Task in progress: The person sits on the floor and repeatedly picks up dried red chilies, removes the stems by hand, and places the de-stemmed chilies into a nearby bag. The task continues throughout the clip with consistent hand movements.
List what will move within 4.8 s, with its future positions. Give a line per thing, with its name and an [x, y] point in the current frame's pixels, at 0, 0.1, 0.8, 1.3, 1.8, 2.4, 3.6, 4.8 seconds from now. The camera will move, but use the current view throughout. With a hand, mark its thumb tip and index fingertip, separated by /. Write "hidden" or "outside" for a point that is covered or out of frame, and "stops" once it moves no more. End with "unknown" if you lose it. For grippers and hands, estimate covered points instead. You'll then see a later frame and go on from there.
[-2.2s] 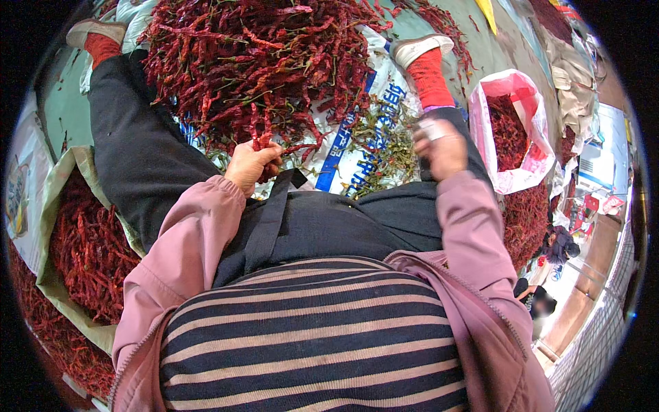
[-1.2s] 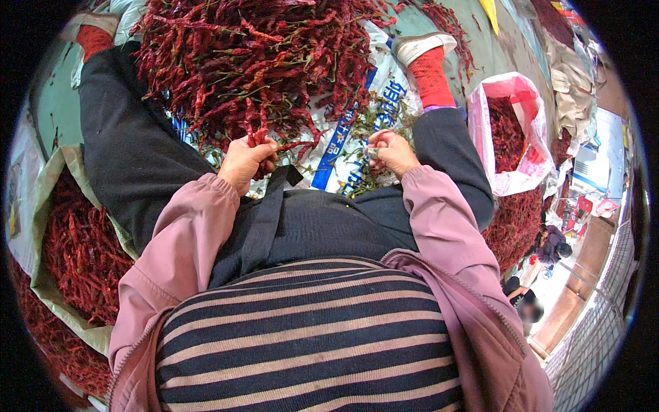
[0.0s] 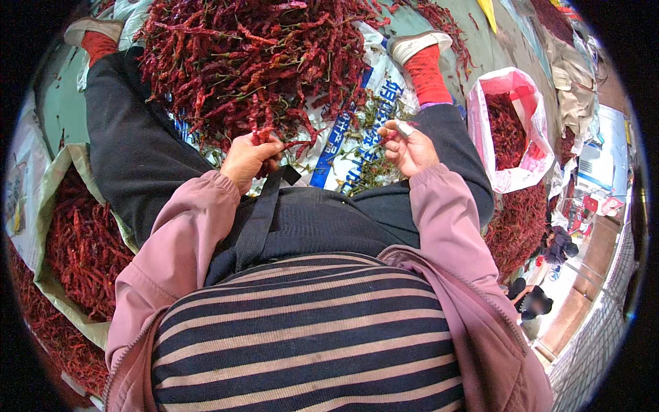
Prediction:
bunch of dried red chilies: [266, 141] [282, 136] [311, 142] [309, 144] [287, 133] [251, 141] [251, 133] [262, 142]
small dried red chili: hidden hidden hidden [354, 112] [373, 121] hidden hidden hidden
left hand: [280, 145]/[277, 146] [300, 144]/[297, 145] [323, 149]/[327, 154] [322, 157]/[319, 157] [301, 139]/[299, 140] [265, 140]/[265, 142] [264, 125]/[271, 127] [279, 145]/[280, 150]
right hand: [399, 122]/[388, 123] [389, 126]/[379, 128] [345, 134]/[336, 137] [358, 117]/[361, 114] [366, 126]/[367, 125] [474, 112]/[470, 106] [309, 146]/[299, 128] [297, 162]/[282, 158]

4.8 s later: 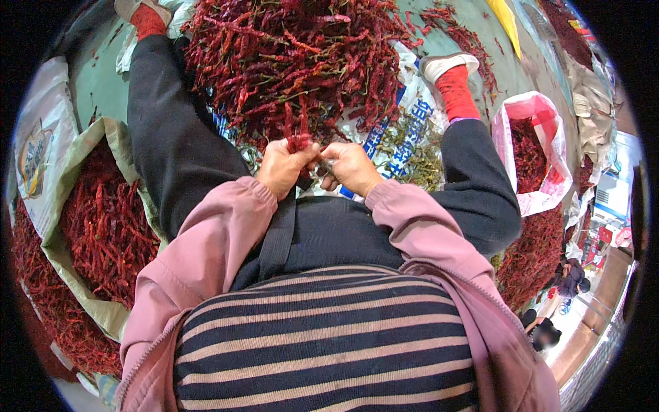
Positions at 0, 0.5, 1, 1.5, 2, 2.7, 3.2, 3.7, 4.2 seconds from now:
bunch of dried red chilies: [299, 143] [275, 130] [272, 137] [311, 135] [281, 130] [319, 142] [286, 133] [297, 145] [300, 146]
left hand: [315, 147]/[316, 153] [292, 129]/[291, 143] [287, 140]/[290, 140] [318, 154]/[318, 148] [297, 131]/[295, 129] [325, 151]/[325, 145] [300, 133]/[298, 132] [312, 146]/[314, 146] [315, 152]/[316, 147]
right hand: [329, 167]/[315, 162] [335, 180]/[329, 180] [346, 150]/[342, 145] [349, 132]/[342, 119] [328, 161]/[319, 157] [335, 160]/[335, 155] [349, 162]/[343, 157] [339, 156]/[337, 150] [331, 143]/[329, 138]

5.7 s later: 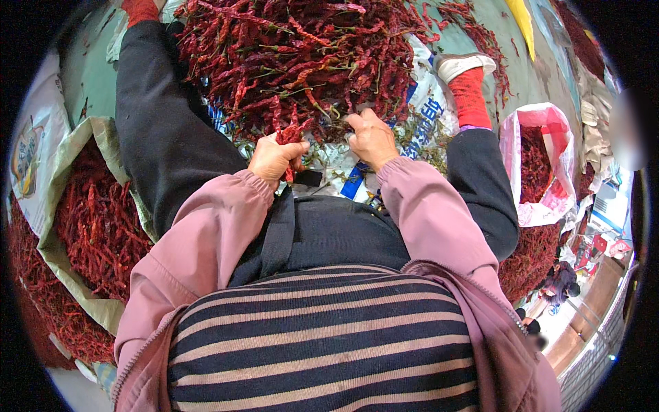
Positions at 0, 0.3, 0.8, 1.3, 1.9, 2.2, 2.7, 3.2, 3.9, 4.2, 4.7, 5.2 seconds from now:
bunch of dried red chilies: [289, 137] [301, 141] [302, 145] [304, 150] [303, 147] [288, 142] [283, 134] [307, 139] [277, 135] [283, 136] [294, 139] [301, 138]
dried red chili: hidden hidden hidden [334, 121] [332, 135] hidden hidden hidden hidden hidden hidden hidden
left hand: [308, 144]/[301, 145] [316, 147]/[320, 140] [317, 156]/[318, 145] [318, 167]/[320, 155] [324, 161]/[323, 150] [311, 153]/[308, 141] [301, 144]/[299, 129] [324, 155]/[323, 138] [298, 140]/[291, 136] [301, 142]/[294, 144] [309, 146]/[308, 143] [316, 149]/[318, 147]
right hand: [355, 136]/[351, 123] [326, 153]/[320, 148] [321, 158]/[316, 149] [329, 146]/[327, 138] [345, 152]/[350, 138] [330, 166]/[328, 154] [326, 163]/[317, 160] [342, 168]/[348, 164] [331, 142]/[332, 132] [328, 140]/[330, 134] [348, 156]/[347, 164] [357, 158]/[345, 166]

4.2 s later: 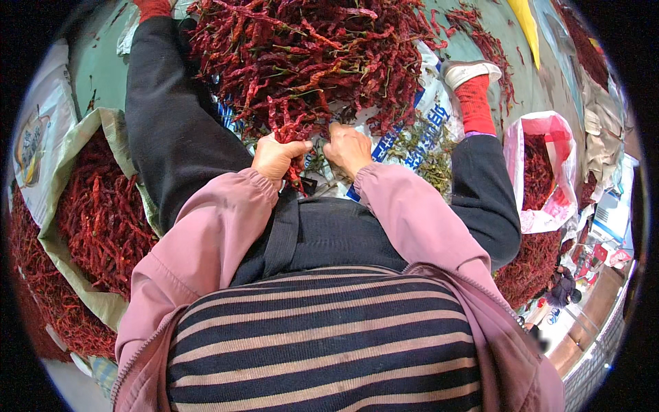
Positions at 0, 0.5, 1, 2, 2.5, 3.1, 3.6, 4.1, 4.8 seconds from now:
bunch of dried red chilies: [291, 137] [302, 140] [309, 139] [271, 137] [292, 139] [298, 138] [322, 144] [315, 147] [315, 150]
left hand: [309, 143]/[302, 145] [317, 147]/[315, 145] [324, 150]/[325, 149] [290, 143]/[287, 138] [308, 145]/[308, 139] [313, 141]/[314, 132] [334, 154]/[334, 144] [328, 161]/[332, 145] [328, 165]/[327, 156]
right hand: [334, 142]/[336, 136] [354, 159]/[353, 167] [363, 160]/[351, 168] [345, 152]/[340, 140] [341, 159]/[335, 149] [340, 173]/[329, 162] [358, 172]/[355, 164] [338, 152]/[338, 143] [345, 157]/[345, 146]

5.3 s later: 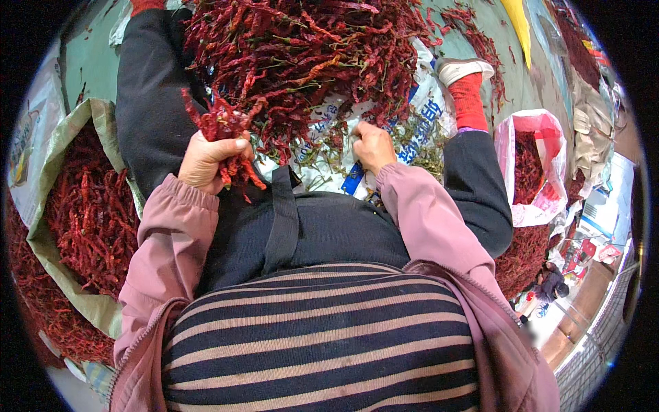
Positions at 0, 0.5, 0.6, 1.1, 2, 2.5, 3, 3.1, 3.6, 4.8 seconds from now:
bunch of dried red chilies: [227, 131] [245, 127] [246, 126] [248, 126] [250, 127] [271, 133] [320, 114] [326, 117] [325, 121] [337, 136]
brownish dried chili: hidden hidden hidden hidden hidden [378, 120] [350, 145] [351, 147] [353, 153] [410, 119]
left hand: [242, 139]/[245, 123] [258, 129]/[257, 123] [259, 129]/[259, 122] [261, 130]/[262, 123] [262, 132]/[263, 125] [283, 140]/[282, 129] [336, 118]/[338, 110] [342, 121]/[342, 109] [342, 135]/[342, 121] [357, 148]/[355, 134]
right hand: [360, 141]/[357, 132] [363, 142]/[365, 136] [356, 143]/[356, 135] [359, 149]/[358, 146] [352, 137]/[350, 133] [376, 139]/[374, 134] [358, 175]/[353, 169] [363, 177]/[355, 171] [377, 170]/[370, 161] [393, 134]/[392, 129]

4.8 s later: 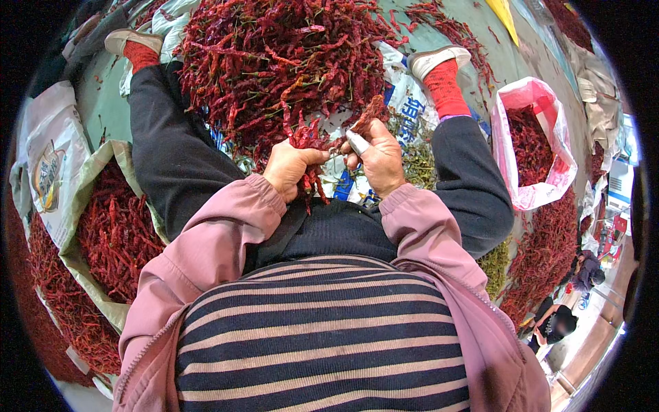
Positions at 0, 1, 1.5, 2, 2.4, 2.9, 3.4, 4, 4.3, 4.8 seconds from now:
bunch of dried red chilies: [308, 146] [322, 140] [308, 148] [238, 153] [228, 158] [247, 160] [268, 157] [268, 156] [262, 158] [247, 171]
brownish dried chili: [366, 116] [380, 134] hidden hidden hidden hidden hidden hidden hidden hidden
dried red chili: hidden hidden hidden hidden hidden hidden [307, 145] [286, 144] hidden hidden
left hand: [326, 154]/[325, 142] [338, 158]/[338, 144] [320, 156]/[320, 143] [248, 152]/[248, 144] [241, 153]/[239, 149] [252, 153]/[253, 153] [276, 153]/[279, 152] [278, 155]/[274, 143] [265, 152]/[266, 152] [256, 165]/[261, 166]
right hand: [352, 134]/[351, 129] [374, 139]/[375, 138] [542, 165]/[538, 163] [378, 168]/[368, 159] [334, 154]/[323, 144] [316, 140]/[314, 135] [326, 165]/[316, 164] [296, 171]/[292, 168] [320, 168]/[315, 163] [306, 150]/[307, 145]

